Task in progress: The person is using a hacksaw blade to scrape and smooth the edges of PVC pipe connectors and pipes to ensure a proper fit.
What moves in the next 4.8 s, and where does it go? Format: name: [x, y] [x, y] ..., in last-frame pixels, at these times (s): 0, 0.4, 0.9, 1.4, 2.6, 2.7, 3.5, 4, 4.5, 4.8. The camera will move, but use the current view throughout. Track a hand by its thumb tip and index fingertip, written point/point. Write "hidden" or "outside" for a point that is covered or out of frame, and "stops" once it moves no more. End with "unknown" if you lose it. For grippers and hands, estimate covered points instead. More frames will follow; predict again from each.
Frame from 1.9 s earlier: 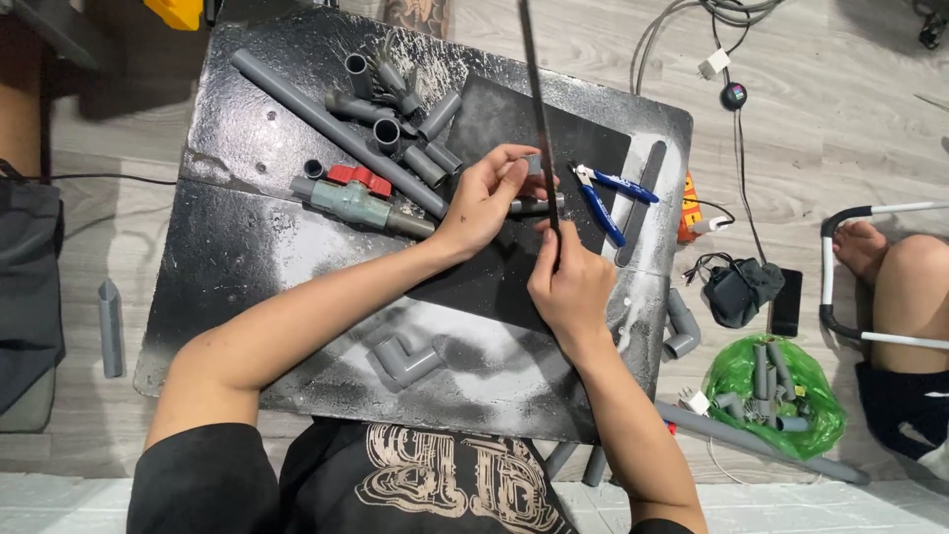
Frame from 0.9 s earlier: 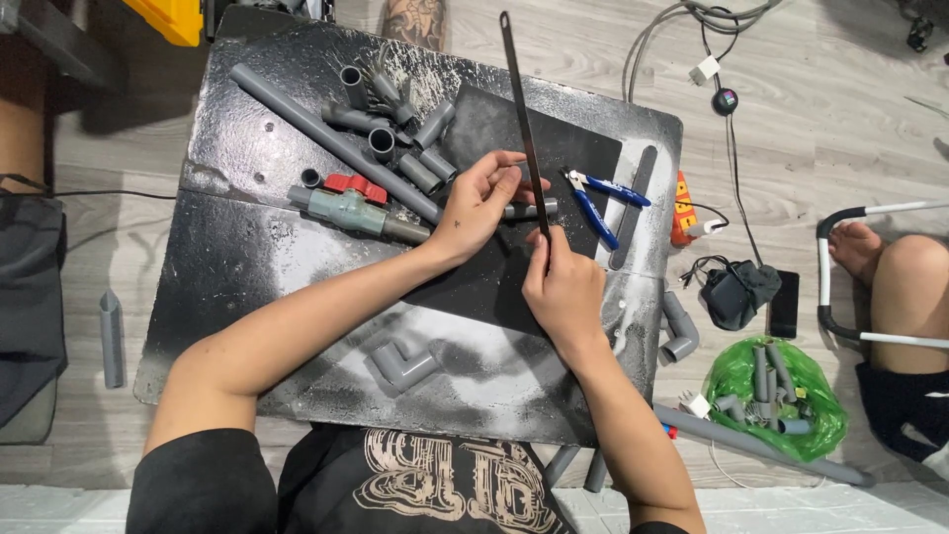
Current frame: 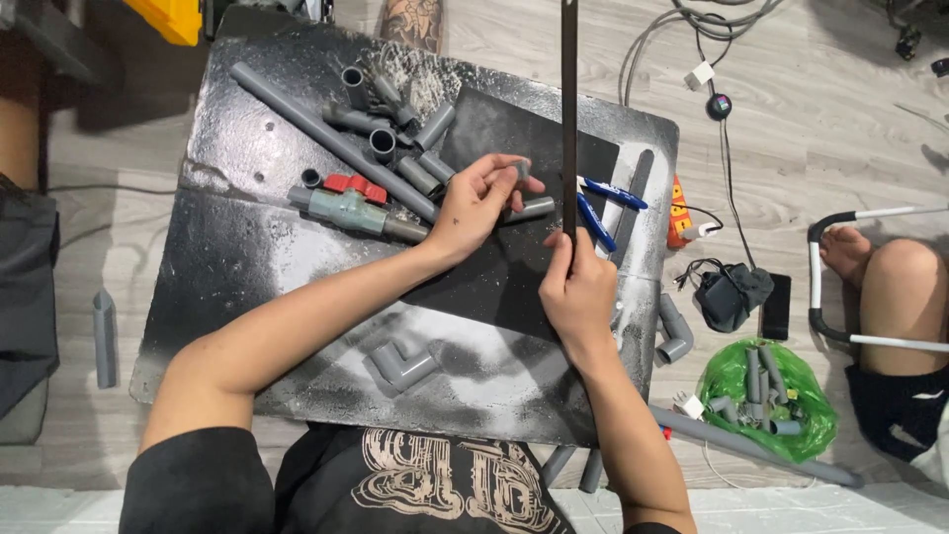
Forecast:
black hacksaw blade: [569, 116] [526, 143] stops
right hand: [567, 236]/[547, 248] [549, 243]/[537, 257] [545, 243]/[533, 258] [537, 243]/[527, 259] stops

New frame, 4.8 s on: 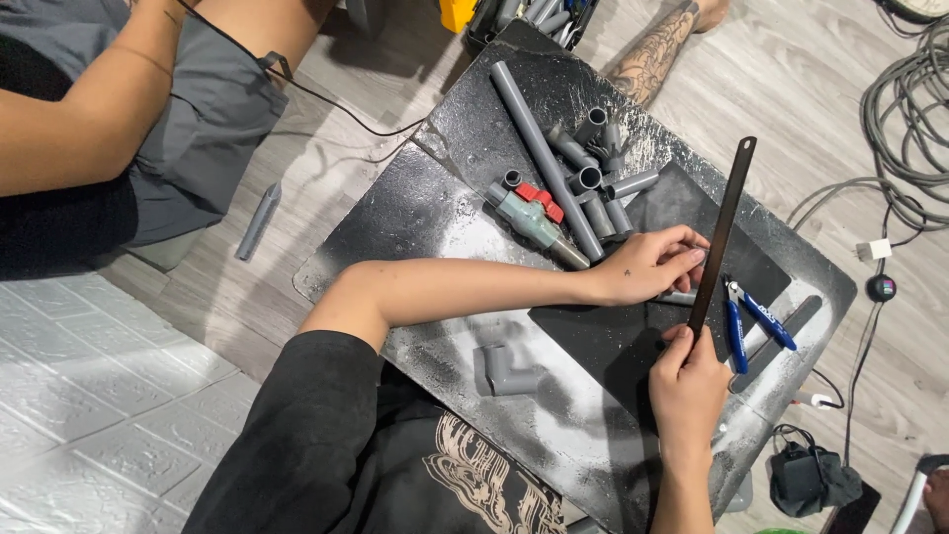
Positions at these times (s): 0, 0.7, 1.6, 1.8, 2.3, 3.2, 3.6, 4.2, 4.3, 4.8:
black hacksaw blade: [722, 239] [720, 238] [721, 241] [718, 242] [716, 237] [700, 245] [701, 240] [720, 242] stops
small gray PVC pipe piece: [700, 252] [701, 253] [693, 268] [689, 263] [684, 262] [681, 257] [679, 255] [688, 274] stops
left hand: [695, 260]/[706, 252] [694, 261]/[706, 252] [693, 269]/[704, 264] [688, 260]/[699, 257] [686, 261]/[695, 256] [680, 246]/[694, 249] [680, 248]/[693, 247] [692, 271]/[700, 266] [688, 259]/[696, 258] [692, 269]/[705, 265]
right hand: [686, 335]/[668, 340] [683, 334]/[667, 337] [690, 336]/[670, 347] [680, 338]/[663, 350] [690, 333]/[668, 345] [674, 338]/[653, 352] [677, 335]/[656, 352] [691, 336]/[668, 350] stops

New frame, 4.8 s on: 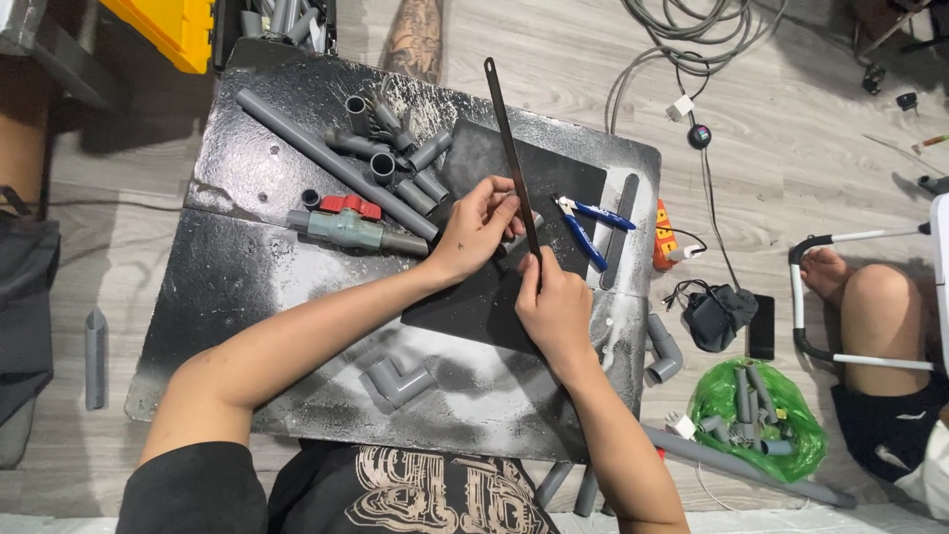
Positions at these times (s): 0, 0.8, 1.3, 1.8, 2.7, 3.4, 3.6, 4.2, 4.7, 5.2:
left hand: [513, 195]/[524, 186] [505, 189]/[522, 183] [517, 196]/[523, 184] [521, 196]/[522, 176] [529, 202]/[526, 175] [527, 201]/[522, 178] [528, 201]/[523, 176] [531, 205]/[519, 181] [538, 211]/[519, 189] [535, 216]/[509, 197]
right hand: [537, 257]/[527, 274] [530, 259]/[522, 271] [537, 257]/[524, 274] [537, 254]/[527, 269] [536, 254]/[531, 264] [512, 261]/[529, 256] [513, 263]/[536, 242] [524, 261]/[539, 242] stops

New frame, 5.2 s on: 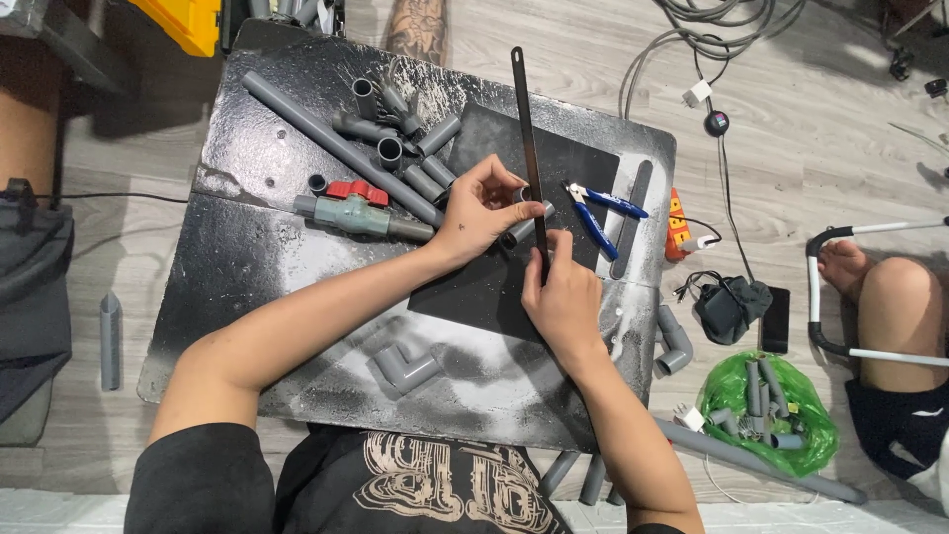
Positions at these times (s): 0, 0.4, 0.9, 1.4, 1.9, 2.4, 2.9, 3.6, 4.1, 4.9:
left hand: [543, 206]/[517, 187] [543, 207]/[519, 189] [542, 203]/[525, 184] [541, 200]/[531, 181] [540, 210]/[526, 185] [544, 209]/[530, 186] [542, 213]/[529, 182] [545, 204]/[539, 184] [543, 210]/[522, 187] [544, 205]/[532, 187]

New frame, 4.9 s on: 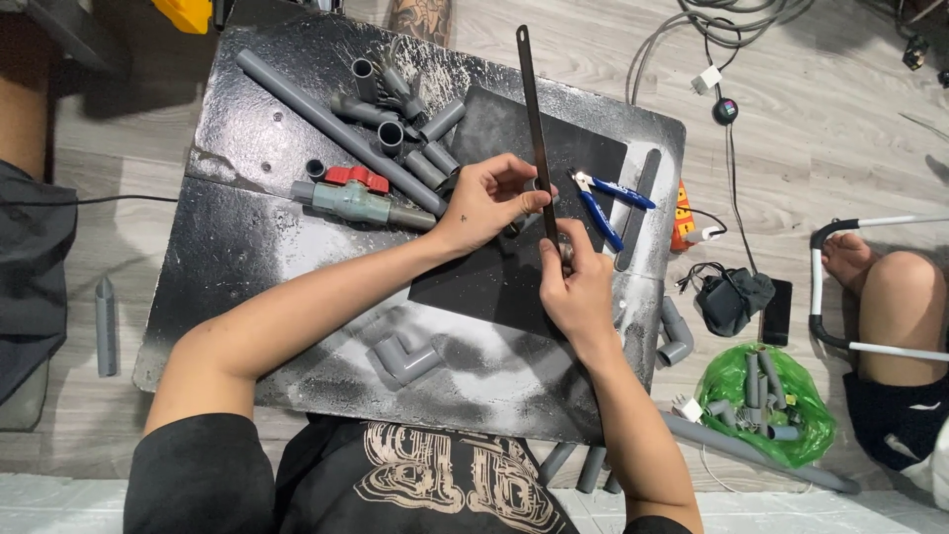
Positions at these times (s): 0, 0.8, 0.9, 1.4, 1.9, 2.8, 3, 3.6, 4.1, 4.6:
black hacksaw blade: [538, 142] [557, 144] [553, 145] [555, 139] [551, 141] [559, 146] [559, 145] [547, 138] stops
left hand: [554, 197]/[542, 178] [547, 192]/[545, 173] [544, 189]/[544, 172] [545, 186]/[545, 168] [546, 186]/[546, 173] [549, 194]/[549, 171] [549, 191]/[547, 171] [546, 180]/[559, 162] [548, 204]/[551, 187] [551, 189]/[564, 180]
right hand: [550, 244]/[540, 232] [554, 243]/[550, 231] [553, 244]/[548, 232] [547, 242]/[543, 235] [549, 244]/[544, 234] [553, 243]/[548, 233] [554, 244]/[549, 233] [552, 239]/[547, 231] [560, 234]/[562, 218] [556, 238]/[559, 216]

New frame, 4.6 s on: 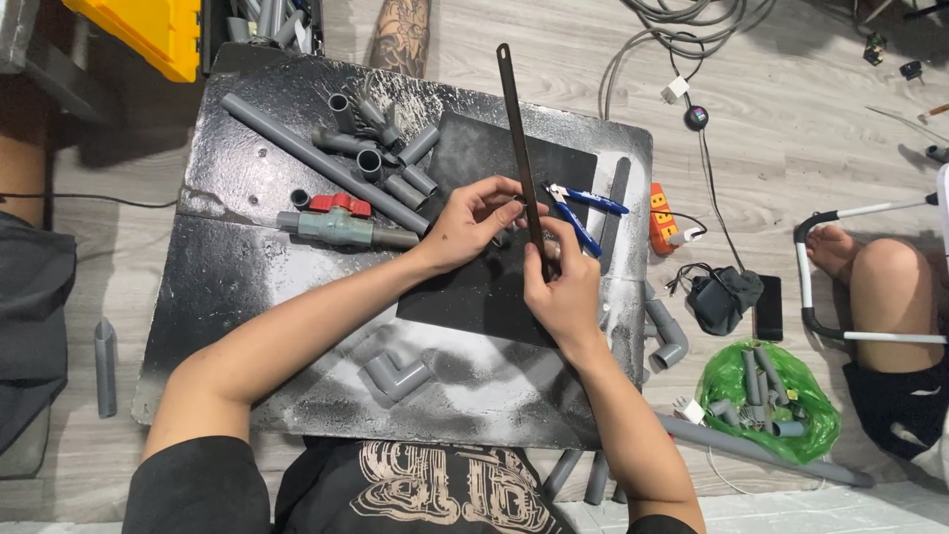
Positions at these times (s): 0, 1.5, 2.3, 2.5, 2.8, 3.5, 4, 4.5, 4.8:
right hand: [533, 247]/[534, 226] [525, 243]/[509, 251] [536, 237]/[529, 269] [536, 237]/[531, 271] [535, 237]/[531, 270] [534, 237]/[526, 273] [539, 235]/[537, 275] [546, 235]/[525, 246] [552, 230]/[531, 239]

